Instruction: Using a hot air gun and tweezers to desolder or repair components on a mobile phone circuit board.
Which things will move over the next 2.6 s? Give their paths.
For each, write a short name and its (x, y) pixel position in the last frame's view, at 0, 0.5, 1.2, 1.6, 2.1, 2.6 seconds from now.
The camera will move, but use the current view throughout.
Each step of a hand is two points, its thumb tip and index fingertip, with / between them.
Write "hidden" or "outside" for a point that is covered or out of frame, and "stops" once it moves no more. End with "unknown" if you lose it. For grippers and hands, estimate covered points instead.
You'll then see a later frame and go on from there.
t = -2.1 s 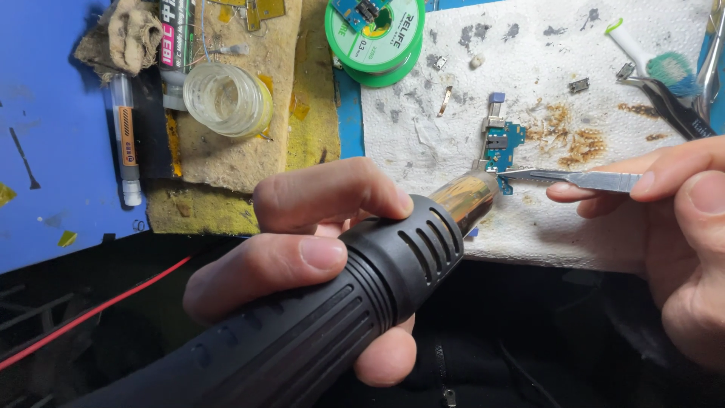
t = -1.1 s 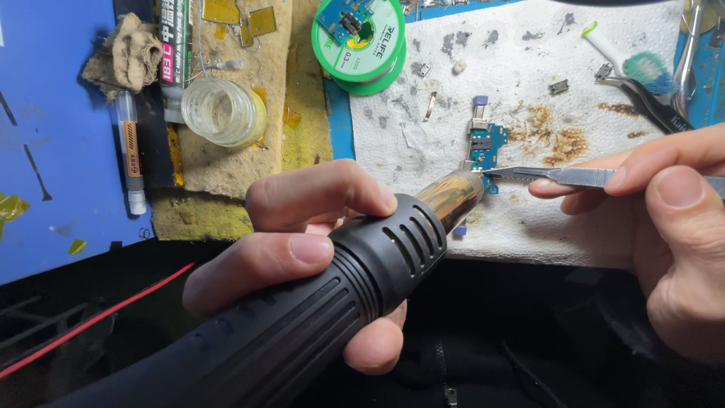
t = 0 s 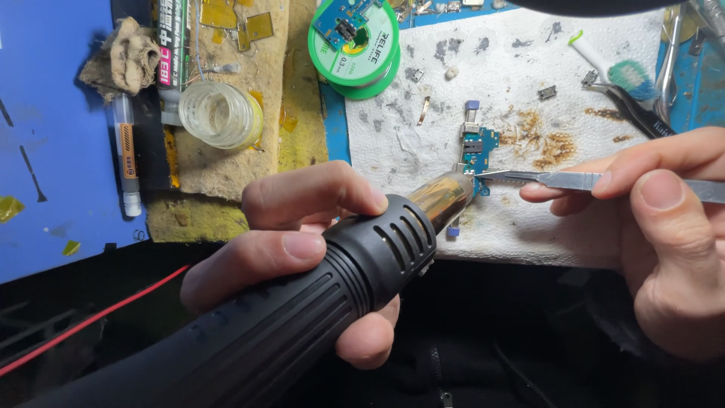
black hot air gun: (312, 300) (312, 281) (299, 291) stops
metal scalpel: (600, 182) (617, 178) (614, 176) (619, 179) (612, 175) (607, 178)
left hand: (467, 241)/(372, 161) (386, 299)/(299, 200) (373, 296)/(300, 206) (369, 326)/(292, 226) (382, 318)/(303, 220) (382, 306)/(303, 212)
right hand: (666, 173)/(621, 182) (648, 169)/(610, 173) (642, 176)/(606, 182) (647, 173)/(610, 179) (642, 172)/(608, 183) (639, 172)/(604, 182)

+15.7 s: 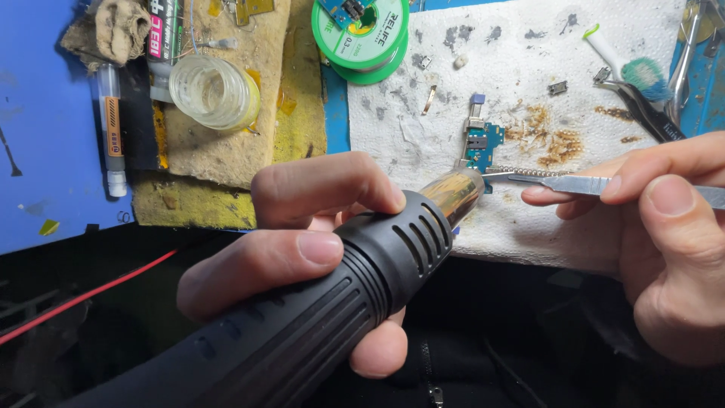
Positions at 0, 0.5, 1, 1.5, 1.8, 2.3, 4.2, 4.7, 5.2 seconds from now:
black hot air gun: (327, 297) (322, 301) (287, 326) outside outside outside hidden hidden hidden
metal scalpel: (612, 188) (608, 193) (616, 193) (710, 187) outside (685, 152) stops
left hand: (399, 365)/(318, 246) (384, 372)/(306, 254) (326, 394)/(255, 297) outside outside unknown
right hand: (670, 180)/(627, 199) (666, 187)/(626, 203) (677, 191)/(631, 210) outside outside unknown

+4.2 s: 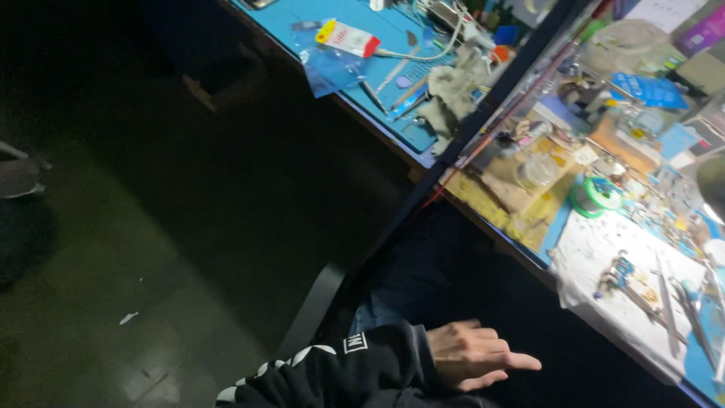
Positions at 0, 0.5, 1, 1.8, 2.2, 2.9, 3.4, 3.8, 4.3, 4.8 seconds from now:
small blue circuit board: (620, 274) (620, 274) (620, 274) (620, 274) (620, 274) (604, 233) (597, 231) (598, 231) (596, 233) (589, 233)
metal spring-loaded circuit board clamp: (636, 297) (636, 297) (636, 297) (636, 297) (636, 297) (614, 243) (610, 235) (611, 234) (609, 235) (603, 242)
left hand: (503, 378)/(535, 362) (484, 342)/(507, 328) (512, 308)/(530, 304) (594, 277)/(577, 262) (586, 262)/(572, 254) (581, 258)/(565, 250) (579, 257)/(563, 248) (580, 257)/(566, 248) (578, 257)/(564, 249) (574, 250)/(554, 247)

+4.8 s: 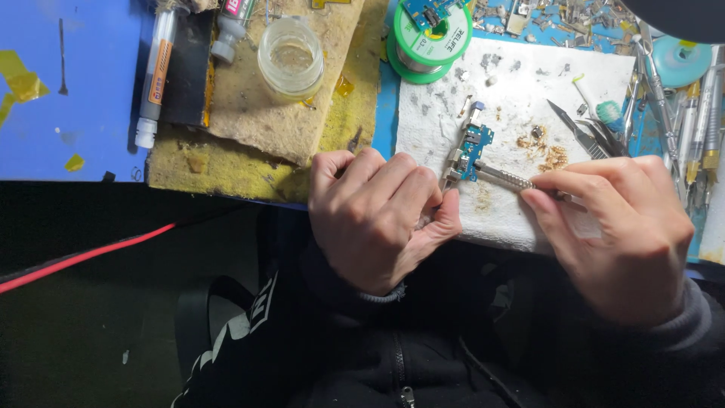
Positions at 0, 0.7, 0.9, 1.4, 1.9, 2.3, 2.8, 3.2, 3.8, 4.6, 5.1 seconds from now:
small blue circuit board: (472, 152) (472, 152) (472, 152) (472, 152) (469, 153) (516, 174) (485, 206) stops
metal spring-loaded circuit board clamp: (494, 173) (496, 170) (496, 171) (491, 170) (492, 168) (492, 172) (510, 174) (516, 173) (502, 167) (500, 173) (518, 178)
left hand: (456, 188)/(422, 206) (459, 194)/(426, 204) (458, 192)/(426, 205) (452, 188)/(420, 210) (456, 193)/(424, 210) (460, 191)/(428, 210) (449, 199)/(441, 194) (460, 198)/(464, 165) (468, 213)/(461, 171) (468, 225)/(458, 174) (480, 229)/(472, 182)
right hand: (532, 192)/(546, 178) (486, 173)/(494, 154) (484, 173)/(492, 154) (499, 183)/(508, 147) (469, 187)/(519, 93) (506, 220)/(558, 138) (579, 221)/(611, 168) (592, 214)/(610, 182) (556, 189)/(560, 168) (568, 194)/(574, 160) (585, 207)/(557, 160)

